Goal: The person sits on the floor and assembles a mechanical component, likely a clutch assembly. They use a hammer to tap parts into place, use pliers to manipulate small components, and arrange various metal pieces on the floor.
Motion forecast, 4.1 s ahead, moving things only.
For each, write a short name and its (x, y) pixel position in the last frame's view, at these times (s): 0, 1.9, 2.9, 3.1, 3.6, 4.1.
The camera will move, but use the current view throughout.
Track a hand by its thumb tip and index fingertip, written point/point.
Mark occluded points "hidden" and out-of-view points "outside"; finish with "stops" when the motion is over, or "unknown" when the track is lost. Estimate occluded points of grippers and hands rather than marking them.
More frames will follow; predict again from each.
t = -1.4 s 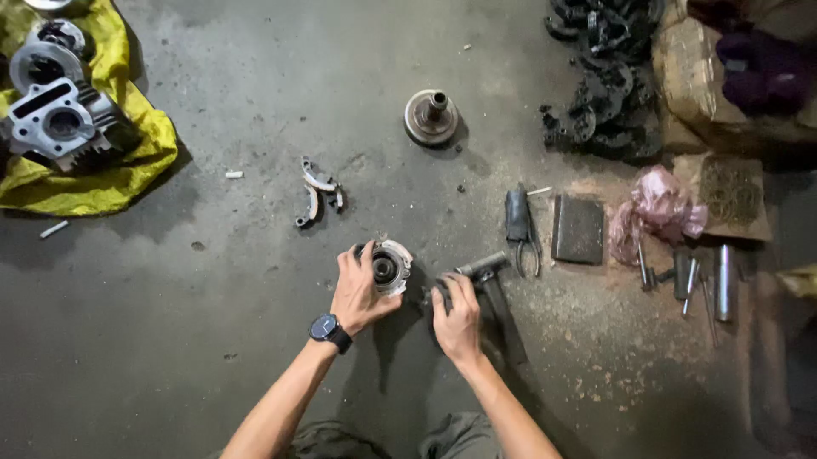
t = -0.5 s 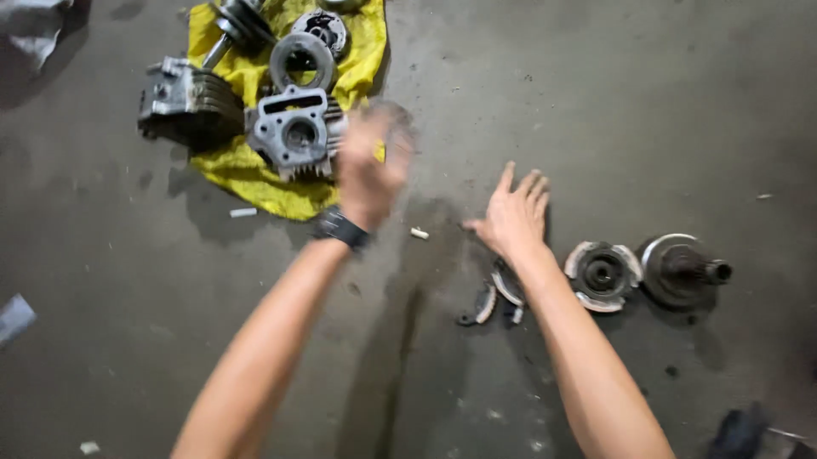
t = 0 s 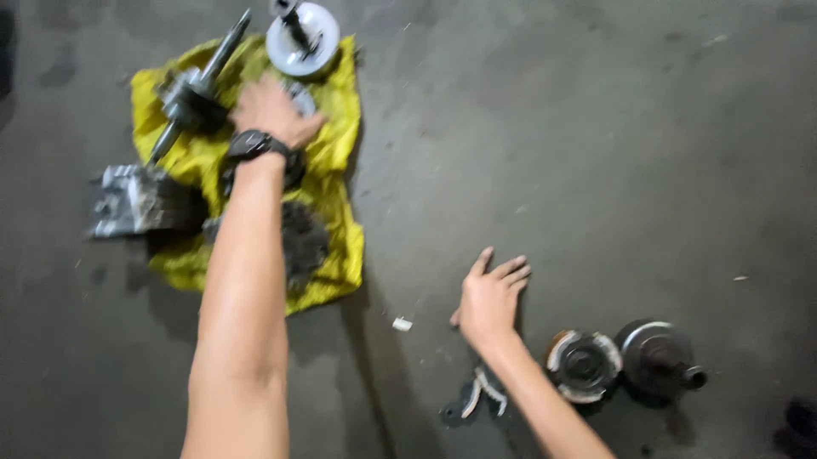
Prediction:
dark clutch assembly: (288, 105) outside outside outside outside outside
round steel cover ring: (241, 175) (241, 175) (356, 163) (323, 118) (331, 214) hidden
left hand: (325, 120)/(270, 84) outside (380, 187)/(348, 131) (357, 142)/(298, 85) outside/(494, 444) outside

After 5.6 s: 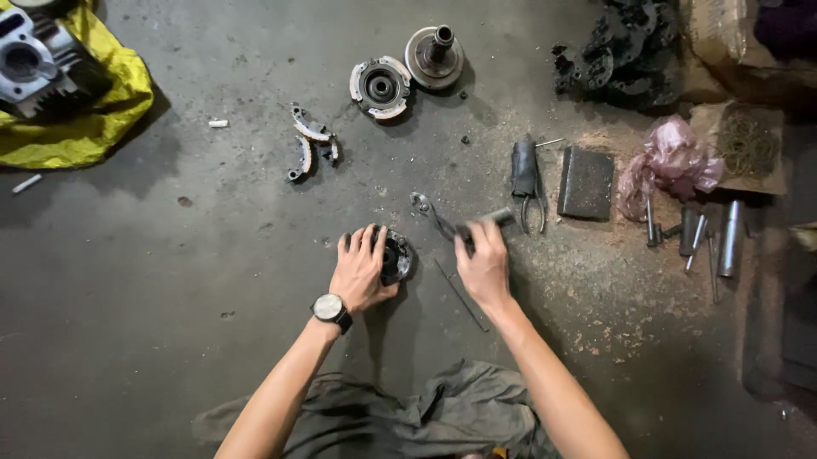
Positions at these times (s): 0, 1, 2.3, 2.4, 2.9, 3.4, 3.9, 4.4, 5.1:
dark clutch assembly: (387, 258) (383, 233) (389, 227) (390, 227) (394, 223) (385, 221) (387, 224) (389, 220) (400, 215)
screwdriver with thick black handle: (523, 167) (530, 161) (435, 259) (437, 256) (433, 261) (432, 252) (437, 257) (437, 262) (438, 250)
left hand: (394, 288)/(381, 226) (378, 269)/(371, 204) (387, 260)/(371, 210) (387, 260)/(372, 211) (392, 257)/(375, 216) (387, 259)/(388, 251) (401, 234)/(363, 192) (378, 251)/(368, 192) (386, 248)/(380, 196)
right hand: (457, 238)/(465, 223) (514, 178)/(526, 171) (422, 270)/(398, 250) (427, 266)/(399, 250) (411, 254)/(408, 249) (423, 251)/(426, 249) (426, 253)/(427, 248) (410, 263)/(410, 243) (417, 256)/(402, 241)

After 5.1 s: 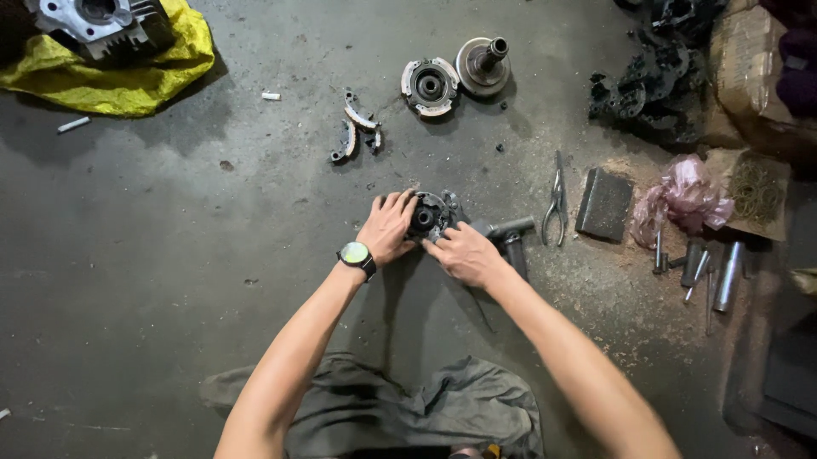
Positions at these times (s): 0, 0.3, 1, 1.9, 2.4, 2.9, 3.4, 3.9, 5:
dark clutch assembly: (425, 217) (428, 219) (427, 219) (427, 217) (408, 211) (403, 215) (418, 229) (418, 235) (424, 237)
screwdriver with thick black handle: (462, 254) (462, 253) (504, 294) (457, 270) (463, 275) (466, 275) (471, 239) (453, 236) (452, 232)
left hand: (410, 247)/(413, 195) (412, 250)/(415, 202) (412, 251)/(415, 241) (415, 224)/(405, 185) (396, 245)/(411, 182) (416, 238)/(391, 183) (426, 262)/(404, 205) (428, 262)/(407, 209) (416, 220)/(416, 216)
right hand: (440, 258)/(427, 241) (443, 260)/(432, 249) (485, 289)/(489, 287) (449, 268)/(448, 269) (448, 271)/(452, 269) (449, 270)/(454, 266) (445, 233)/(445, 222) (428, 228)/(426, 216) (430, 229)/(428, 221)

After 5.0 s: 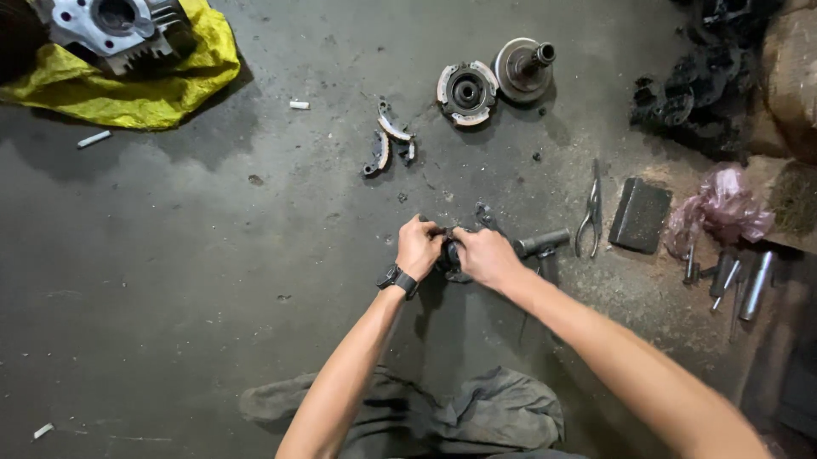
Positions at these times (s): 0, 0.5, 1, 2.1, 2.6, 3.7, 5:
dark clutch assembly: (449, 254) (441, 250) (446, 255) (435, 237) (429, 238) (433, 240) (438, 240)
dark slip-joint pliers: (489, 221) (489, 221) (489, 221) (486, 213) (497, 239) stops
screwdriver with thick black handle: (480, 251) (472, 250) (544, 215) stops
silver needle-nose pliers: (592, 213) (592, 213) (592, 213) (592, 213) (592, 213) (671, 214) (472, 275)
left hand: (440, 236)/(441, 231) (433, 227)/(428, 221) (379, 198)/(379, 191) (439, 273)/(423, 212) (439, 270)/(418, 212) (441, 275)/(425, 217) (442, 274)/(425, 221)
right hand: (458, 248)/(454, 239) (452, 237)/(450, 238) (515, 197)/(530, 176) (476, 203)/(494, 194) (488, 245)/(488, 247) (634, 215)/(629, 218) (475, 283)/(488, 281)

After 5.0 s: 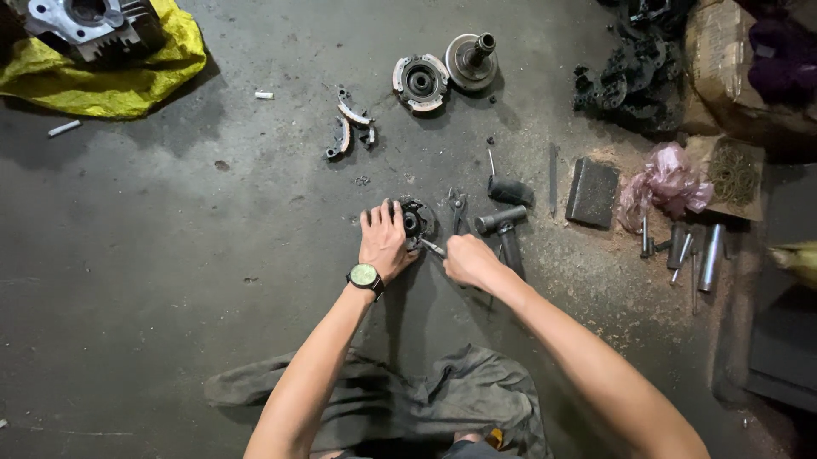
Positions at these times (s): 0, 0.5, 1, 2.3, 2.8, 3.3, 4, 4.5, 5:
dark clutch assembly: (410, 222) (410, 225) (406, 224) (411, 222) (405, 223) (405, 222) (407, 228) (407, 227) (418, 238)
silver needle-nose pliers: (443, 252) (439, 265) (466, 268) (437, 258) (471, 273) (445, 255) (433, 264) (549, 213) (552, 214)
left hand: (415, 253)/(394, 201) (417, 256)/(394, 202) (391, 243)/(409, 194) (421, 254)/(392, 200) (392, 252)/(400, 196) (414, 258)/(391, 197) (414, 260)/(391, 205) (412, 259)/(396, 201) (422, 268)/(406, 213)
right hand: (447, 260)/(460, 259) (437, 276)/(444, 276) (463, 278)/(466, 281) (436, 269)/(437, 277) (468, 282)/(468, 281) (448, 266)/(453, 262) (437, 279)/(440, 282) (535, 225)/(545, 225) (428, 229)/(447, 215)

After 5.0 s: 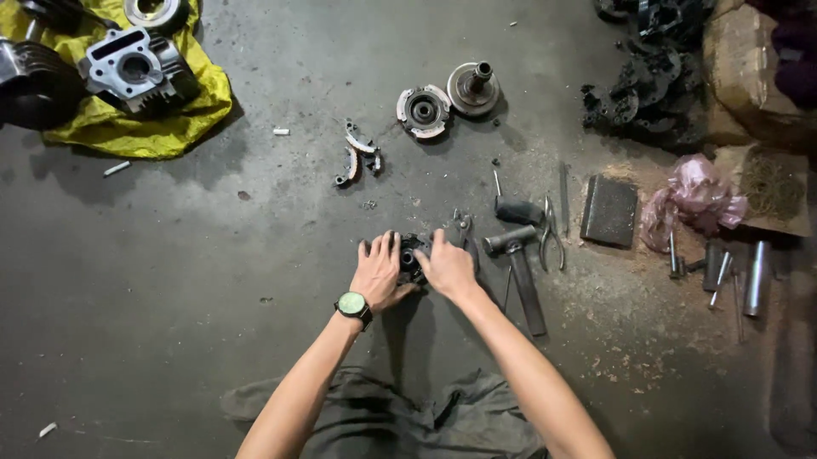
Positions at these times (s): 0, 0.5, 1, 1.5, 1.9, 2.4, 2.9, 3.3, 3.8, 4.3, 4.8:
curved metal clutch shoe: hidden hidden hidden hidden (425, 263) (399, 238) (337, 225) (327, 233) stops
left hand: (412, 288)/(395, 234) (414, 286)/(391, 235) (413, 287)/(394, 235) (411, 287)/(392, 234) (410, 284)/(391, 234) (402, 249)/(397, 240) (354, 243)/(348, 229) (405, 275)/(405, 263) (404, 271)/(397, 258) stops
right hand: (419, 250)/(440, 237) (435, 255)/(459, 247) (430, 276)/(424, 262) (425, 278)/(434, 260) (425, 275)/(429, 255) (411, 230)/(408, 226) (393, 216)/(388, 203) (411, 212)/(406, 199) (408, 246)/(427, 225) stops

